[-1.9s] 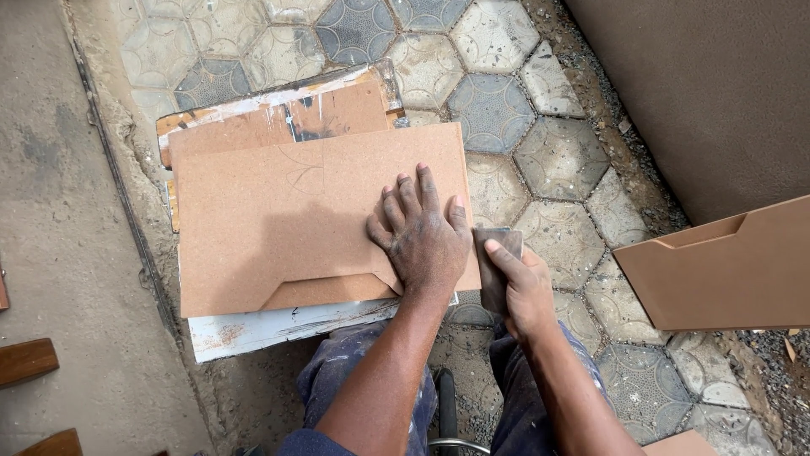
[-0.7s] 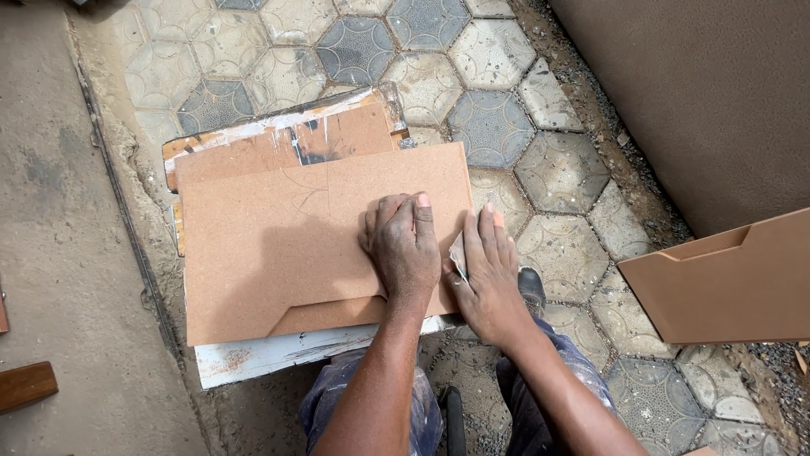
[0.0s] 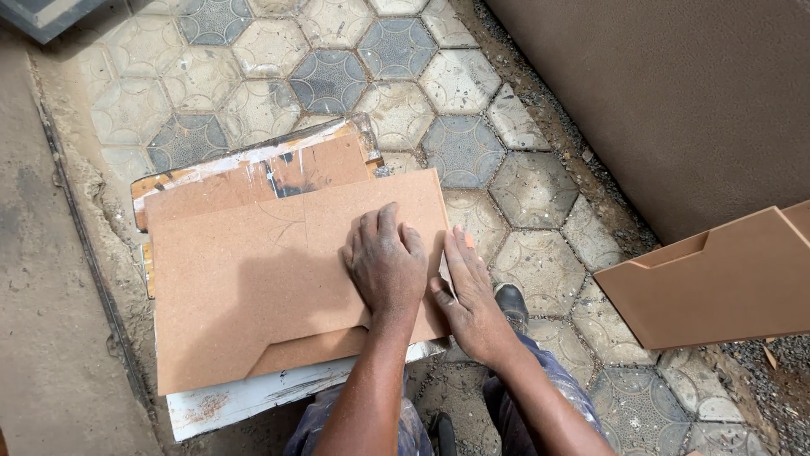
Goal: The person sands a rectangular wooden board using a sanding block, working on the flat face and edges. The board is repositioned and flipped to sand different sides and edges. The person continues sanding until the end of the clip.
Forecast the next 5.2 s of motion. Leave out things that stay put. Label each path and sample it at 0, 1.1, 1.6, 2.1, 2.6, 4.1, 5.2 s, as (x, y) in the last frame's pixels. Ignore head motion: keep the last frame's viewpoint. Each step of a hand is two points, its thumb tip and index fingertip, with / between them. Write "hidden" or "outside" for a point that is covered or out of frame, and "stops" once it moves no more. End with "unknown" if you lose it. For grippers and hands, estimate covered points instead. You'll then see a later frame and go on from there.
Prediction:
notched rectangular MDF board: (301, 276) (307, 273) (308, 280) (305, 282) (308, 281) (271, 287) (216, 320)
folded sandpaper: (456, 262) (469, 256) (451, 212) (419, 183) (478, 275) (507, 303) (456, 260)
left hand: (406, 226)/(395, 208) (435, 214)/(409, 179) (421, 218)/(418, 193) (405, 225)/(413, 192) (456, 322)/(444, 249) (456, 245)/(435, 248) (519, 154)/(463, 206)
right hand: (432, 280)/(446, 232) (454, 218)/(432, 226) (442, 187)/(435, 178) (406, 180)/(415, 144) (476, 281)/(472, 239) (498, 309)/(485, 257) (440, 239)/(498, 184)

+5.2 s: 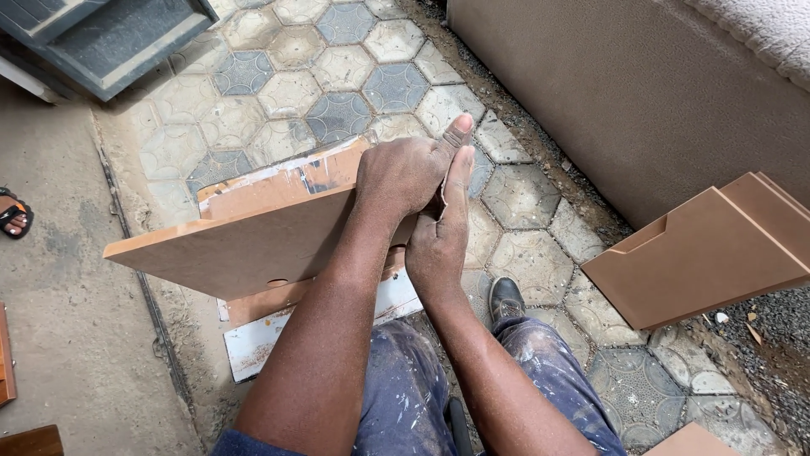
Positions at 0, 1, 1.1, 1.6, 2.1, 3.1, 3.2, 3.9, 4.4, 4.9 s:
notched rectangular MDF board: (289, 239) (282, 233) (281, 237) (284, 242) (284, 246) (302, 238) (303, 239) (334, 236) (347, 232) (332, 236)
folded sandpaper: (440, 203) (434, 216) (443, 235) (454, 232) (440, 220) (478, 206) (462, 238) (478, 238) (467, 248) (461, 244)
left hand: (465, 119)/(443, 169) (459, 105)/(441, 162) (453, 106)/(437, 168) (456, 116)/(444, 169) (446, 155)/(442, 177) (438, 184)/(439, 182) (446, 188)/(442, 181) (459, 208)/(446, 184) (463, 229)/(448, 217) (461, 237)/(453, 198)
right hand: (429, 188)/(463, 149) (412, 248)/(451, 195) (424, 258)/(455, 217) (443, 261)/(438, 240) (411, 255)/(450, 211) (465, 203)/(461, 179) (461, 252)/(453, 244) (477, 253)/(471, 244) (458, 254)/(458, 245) (449, 253)/(459, 246)

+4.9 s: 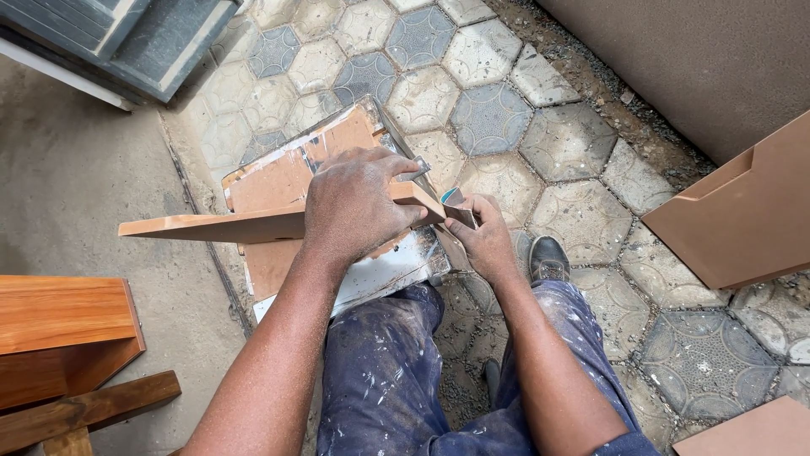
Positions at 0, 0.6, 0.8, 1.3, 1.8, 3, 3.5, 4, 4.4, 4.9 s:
notched rectangular MDF board: (285, 223) (282, 220) (278, 223) (275, 223) stops
folded sandpaper: (458, 210) (466, 220) (465, 218) (464, 224) (448, 213) (450, 204) (439, 193) (444, 191) (446, 196) (458, 225)
left hand: (425, 211)/(418, 168) (415, 200)/(404, 188) (418, 200)/(404, 187) (418, 200)/(405, 187) (412, 200)/(412, 179) (413, 193)/(413, 184) (412, 192)/(415, 191) (416, 197)/(409, 187) (418, 196)/(416, 170) (419, 199)/(417, 167)
right hand: (445, 222)/(457, 213) (452, 224)/(459, 204) (451, 222)/(457, 206) (451, 226)/(455, 209) (427, 212)/(438, 189) (433, 207)/(440, 181) (416, 186)/(426, 156) (427, 191)/(435, 161) (435, 202)/(445, 157) (453, 237)/(454, 200)

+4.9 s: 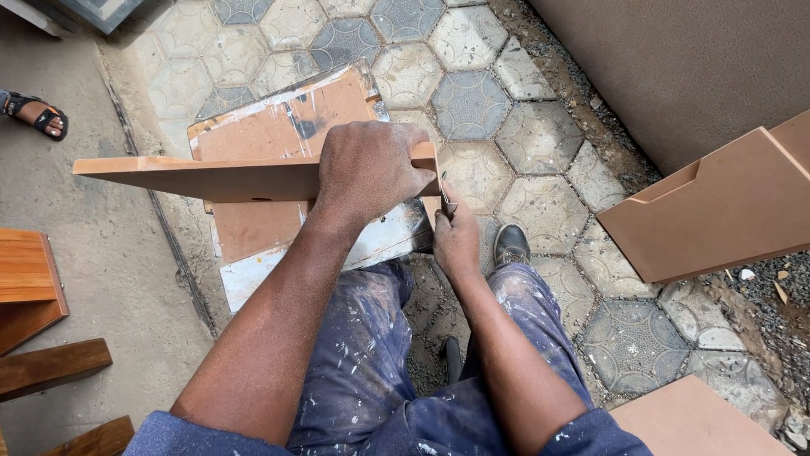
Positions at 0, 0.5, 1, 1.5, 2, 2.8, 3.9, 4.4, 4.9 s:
notched rectangular MDF board: (270, 180) (266, 184) (267, 191) (266, 177) (265, 174) (305, 238) (318, 217) (313, 219) (309, 217)
folded sandpaper: (447, 203) (447, 207) (449, 198) (451, 230) (400, 216) (509, 217) (437, 204) (397, 129) (432, 182)
left hand: (428, 168)/(428, 135) (426, 172)/(425, 143) (423, 177)/(421, 164) (422, 161)/(425, 133) (416, 151)/(424, 133) (451, 203)/(456, 189) (385, 176)/(368, 150) (379, 165)/(360, 147) (376, 164)/(351, 143)
right hand: (441, 214)/(446, 177) (439, 211)/(433, 214) (435, 199)/(427, 163) (461, 241)/(447, 227) (430, 232)/(396, 213) (515, 234)/(502, 210) (418, 229)/(425, 193) (369, 155)/(386, 113) (394, 194)/(425, 154)

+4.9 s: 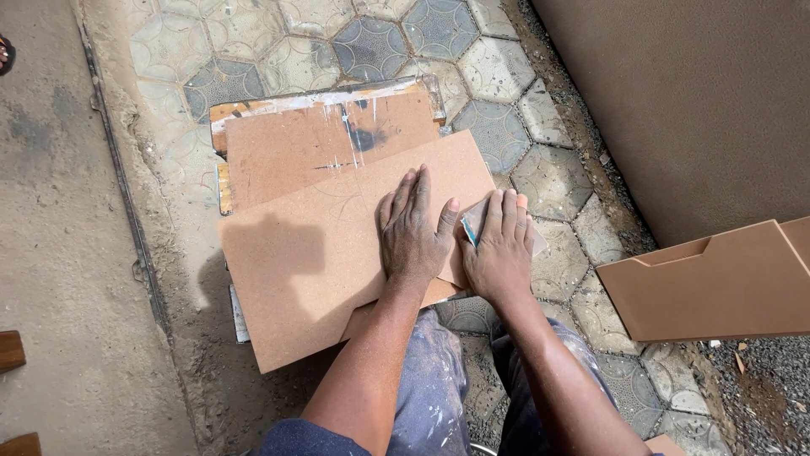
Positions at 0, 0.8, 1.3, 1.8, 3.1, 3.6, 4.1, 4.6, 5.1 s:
notched rectangular MDF board: (363, 246) (366, 240) (363, 241) (370, 236) (364, 239) (348, 349) (343, 336) (360, 349) (369, 337)
folded sandpaper: (500, 228) (511, 245) (485, 187) (499, 256) (467, 283) (497, 344) (484, 328) (558, 371) (567, 383)
left hand: (456, 202)/(425, 170) (447, 210)/(439, 176) (446, 198)/(437, 172) (473, 245)/(468, 223) (400, 263)/(407, 287) (359, 335)/(371, 365) (408, 333)/(403, 290) (460, 326)/(459, 328) (464, 309)/(453, 304)
right hand: (456, 233)/(495, 196) (472, 256)/(503, 213) (449, 204)/(471, 157) (468, 285)/(489, 239) (433, 314)/(434, 262) (479, 388)/(458, 325) (481, 365)/(462, 324) (584, 361)/(615, 300) (546, 399)/(549, 389)

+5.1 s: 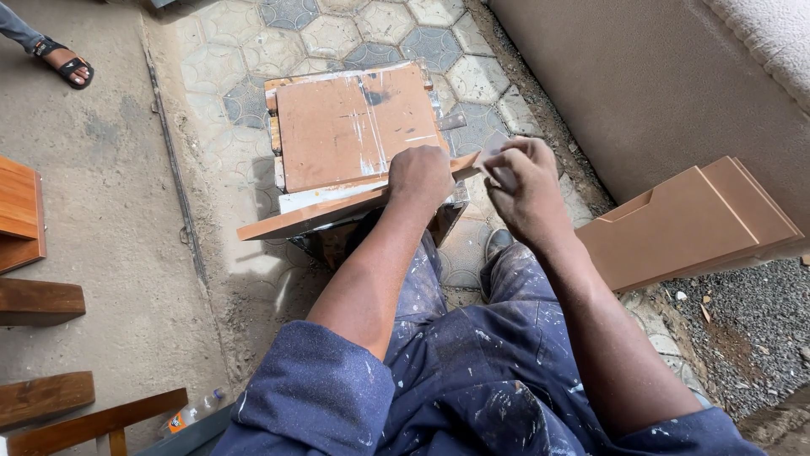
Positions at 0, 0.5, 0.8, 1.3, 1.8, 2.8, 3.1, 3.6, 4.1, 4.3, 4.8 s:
folded sandpaper: (499, 167) (505, 158) (505, 149) (490, 165) (495, 158) (506, 172) (511, 170) (521, 158) (509, 159) (470, 174) (527, 179)
right hand: (490, 186)/(487, 168) (492, 186)/(491, 167) (492, 167)/(493, 157) (475, 187)/(501, 143) (498, 188)/(498, 138) (504, 184)/(491, 156) (504, 185)/(502, 156) (524, 188)/(515, 150) (519, 182)/(498, 156) (477, 206)/(455, 172) (534, 208)/(499, 174)

